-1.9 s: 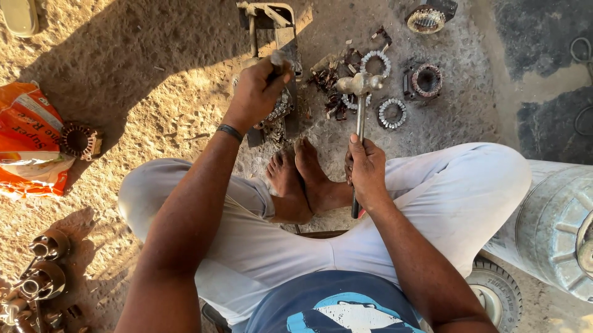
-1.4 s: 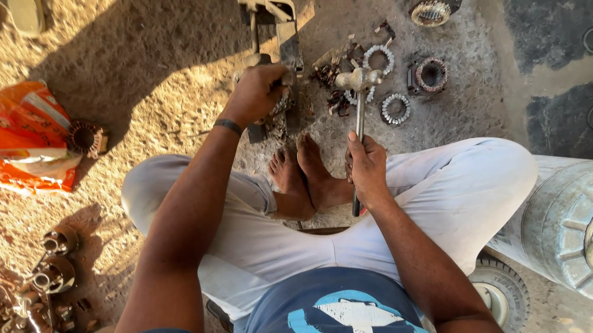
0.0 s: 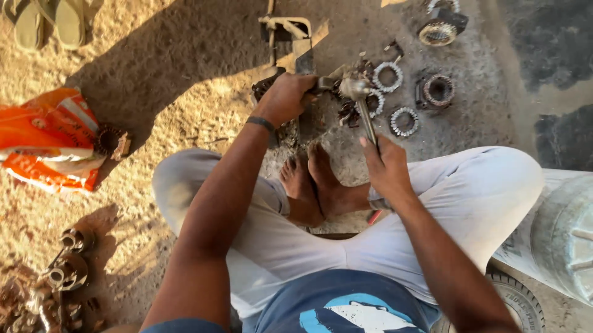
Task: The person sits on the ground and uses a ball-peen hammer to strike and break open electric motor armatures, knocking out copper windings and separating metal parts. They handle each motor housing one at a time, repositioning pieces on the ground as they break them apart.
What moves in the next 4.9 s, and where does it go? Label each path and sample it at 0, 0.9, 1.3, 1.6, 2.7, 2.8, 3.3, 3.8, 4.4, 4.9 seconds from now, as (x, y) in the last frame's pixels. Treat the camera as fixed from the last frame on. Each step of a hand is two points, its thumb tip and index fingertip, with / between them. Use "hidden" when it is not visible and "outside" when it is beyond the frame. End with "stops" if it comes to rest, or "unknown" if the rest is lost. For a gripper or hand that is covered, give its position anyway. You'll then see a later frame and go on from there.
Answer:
ball-peen hammer: (365, 116) (371, 118) (372, 115) (376, 115) (382, 116) (383, 113) (377, 116) (377, 118) (374, 117) (374, 105)
thick steel chisel: (317, 85) (311, 89) (315, 87) (315, 87) (283, 47) (279, 51) (272, 70) (273, 72) (299, 65) (318, 84)
left hand: (312, 92)/(316, 88) (314, 102)/(308, 97) (316, 99)/(310, 94) (313, 98)/(310, 95) (284, 63)/(278, 56) (281, 66)/(268, 42) (283, 84)/(276, 63) (284, 79)/(272, 67) (310, 74)/(309, 68) (320, 88)/(321, 82)
right hand: (362, 139)/(367, 152) (367, 138)/(367, 156) (368, 136)/(368, 154) (370, 135)/(369, 153) (376, 135)/(375, 152) (377, 134)/(377, 151) (372, 134)/(371, 151) (371, 136)/(369, 153) (367, 136)/(368, 153) (364, 124)/(366, 138)

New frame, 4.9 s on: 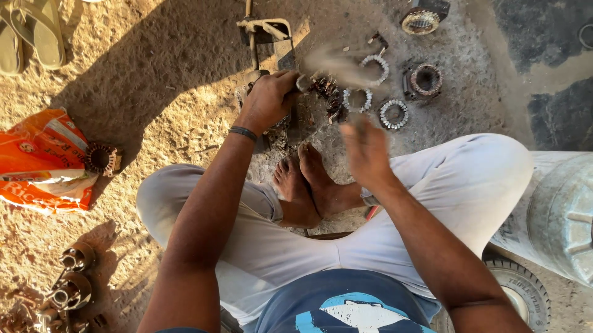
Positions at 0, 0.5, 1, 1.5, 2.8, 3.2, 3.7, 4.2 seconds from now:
ball-peen hammer: (354, 104) (366, 106) (356, 108) (350, 117) (353, 122) (364, 108) (355, 114) (345, 130)
thick steel chisel: (296, 87) (286, 84) (292, 89) (298, 91) (298, 101) (277, 78) (289, 98) (295, 102)
left hand: (299, 91)/(300, 85) (298, 88)/(294, 87) (299, 96)/(298, 91) (299, 96)/(295, 92) (300, 110)/(300, 102) (290, 92)/(292, 89) (294, 107)/(295, 103) (297, 113)/(304, 100)
right hand: (345, 124)/(350, 138) (362, 125)/(360, 143) (354, 131)/(354, 147) (348, 139)/(352, 150) (346, 142)/(348, 152) (358, 130)/(359, 149) (352, 138)/(350, 153) (345, 151)/(350, 163)

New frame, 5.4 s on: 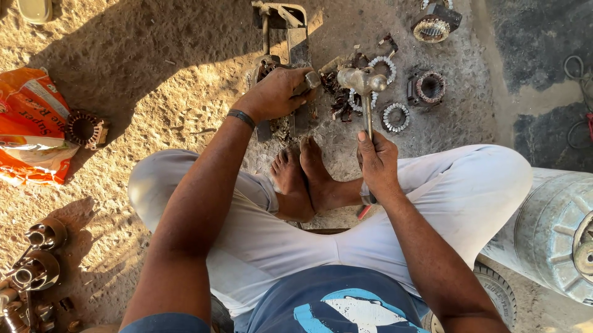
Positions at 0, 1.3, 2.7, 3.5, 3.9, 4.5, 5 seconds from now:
ball-peen hammer: (367, 114) (369, 115) (368, 97) (370, 149) (371, 161) (359, 156) (395, 141)
thick steel chisel: (305, 85) (295, 70) (243, 17) hidden hidden hidden hidden
left hand: (307, 100)/(313, 86) (299, 81)/(301, 79) (260, 22)/(249, 17) (200, 187)/(200, 182) (212, 125)/(208, 115) (227, 159)/(224, 152) (129, 72)/(119, 60)
right hand: (362, 135)/(361, 152) (364, 135)/(362, 153) (361, 92)/(361, 112) (357, 122)/(363, 139) (367, 157)/(372, 171) (351, 158)/(360, 174) (375, 161)/(376, 170)

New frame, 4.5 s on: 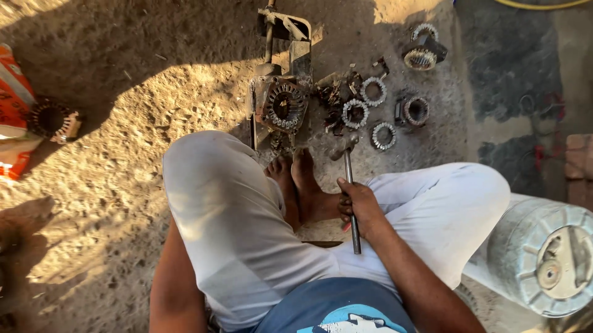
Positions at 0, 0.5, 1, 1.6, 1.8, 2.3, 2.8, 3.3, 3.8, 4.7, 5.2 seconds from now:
ball-peen hammer: (349, 178) (392, 167) (370, 159) (372, 143) (353, 122) (345, 133) (348, 132) (347, 132) (334, 133) (341, 139) (349, 136)
thin metal punch: hidden (156, 75) (298, 81) (303, 98) (304, 94) (300, 105) (300, 101) (305, 94) (296, 102) (298, 108) (308, 100)
left hand: (211, 171)/(209, 163) (141, 75)/(133, 61) (306, 84)/(308, 82) (305, 100)/(307, 95) (304, 98)/(307, 94) (304, 107)/(305, 103) (304, 104)/(304, 98) (306, 100)/(307, 99) (305, 105)/(301, 104) (303, 111)/(302, 107) (306, 106)/(303, 104)
right hand: (342, 179)/(349, 195) (374, 184)/(373, 194) (357, 172)/(355, 182) (361, 164)/(358, 179) (349, 138)/(343, 158) (342, 145)/(335, 162) (345, 146)/(338, 164) (345, 146)/(337, 164) (332, 146)/(327, 166) (339, 151)/(332, 168) (346, 149)/(339, 167)

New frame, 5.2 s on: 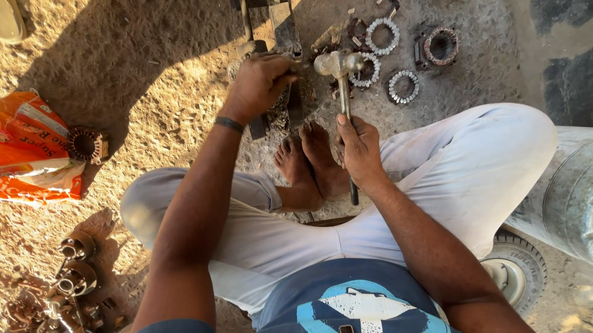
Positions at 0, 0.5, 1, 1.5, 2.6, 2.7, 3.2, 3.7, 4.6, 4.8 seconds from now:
ball-peen hammer: (345, 102) (343, 104) (344, 105) (333, 116) (343, 111) (343, 111) (332, 115) (340, 110) stops
thin metal punch: (296, 69) (292, 81) (287, 68) (295, 88) (290, 85) (291, 86) (292, 89) (293, 91) (290, 82) (288, 84)
left hand: (296, 77)/(293, 75) (295, 86)/(296, 80) (293, 77)/(296, 74) (299, 92)/(298, 91) (293, 91)/(295, 86) (292, 92)/(286, 91) (292, 96)/(296, 89) (296, 95)/(299, 91) (291, 88)/(292, 83) (291, 90)/(293, 83)
right hand: (342, 118)/(340, 138) (341, 122)/(340, 141) (342, 121)/(341, 142) (330, 132)/(332, 151) (340, 131)/(336, 145) (341, 131)/(337, 146) (330, 136)/(332, 153) (337, 127)/(337, 146) stops

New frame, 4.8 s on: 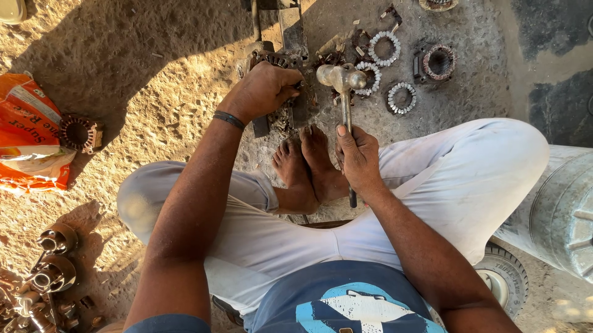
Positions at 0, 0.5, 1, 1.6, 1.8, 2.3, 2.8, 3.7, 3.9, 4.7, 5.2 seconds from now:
ball-peen hammer: (347, 113) (333, 119) (339, 121) (357, 106) (357, 107) (352, 110) (351, 111) (336, 107) (329, 102) (343, 99) (342, 100)
thin metal punch: (296, 86) (298, 92) (299, 92) (268, 38) (255, 15) (258, 73) (290, 57) (283, 66) (282, 66) (297, 57) (298, 58)
left hand: (298, 92)/(300, 85) (299, 94)/(301, 96) (298, 94)/(300, 94) (305, 96)/(309, 101) (257, 41)/(263, 43) (261, 78)/(250, 76) (292, 63)/(293, 55) (284, 65)/(288, 65) (285, 63)/(290, 61) (294, 63)/(297, 59) (291, 64)/(295, 60)
right hand: (342, 129)/(339, 146) (334, 136)/(334, 151) (336, 137)/(336, 154) (352, 122)/(348, 142) (351, 122)/(347, 143) (346, 124)/(344, 146) (346, 124)/(343, 146) (331, 122)/(327, 138) (327, 116)/(326, 135) (340, 115)/(337, 136) (340, 118)/(336, 139)

